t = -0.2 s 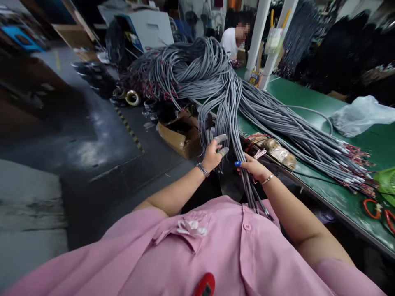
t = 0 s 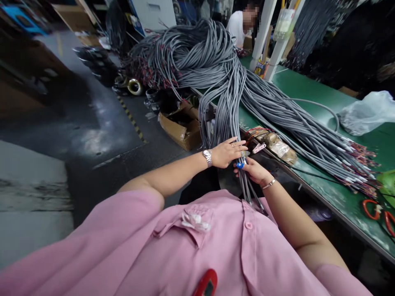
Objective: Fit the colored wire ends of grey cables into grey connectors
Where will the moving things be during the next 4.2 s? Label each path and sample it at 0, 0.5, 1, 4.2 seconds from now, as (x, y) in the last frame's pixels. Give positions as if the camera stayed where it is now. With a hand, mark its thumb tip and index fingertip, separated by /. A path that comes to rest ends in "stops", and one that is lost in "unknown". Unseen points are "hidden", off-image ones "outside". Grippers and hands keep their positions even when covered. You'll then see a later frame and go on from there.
bunch of grey cables with colored wire ends: (240, 163) (245, 166) (248, 162) (194, 143)
left hand: (231, 162)/(248, 157) (244, 155)/(251, 148) (243, 155)/(244, 153) (220, 147)/(223, 146)
right hand: (237, 166)/(237, 162) (248, 175)/(244, 171) (245, 169)/(246, 167) (234, 162)/(232, 155)

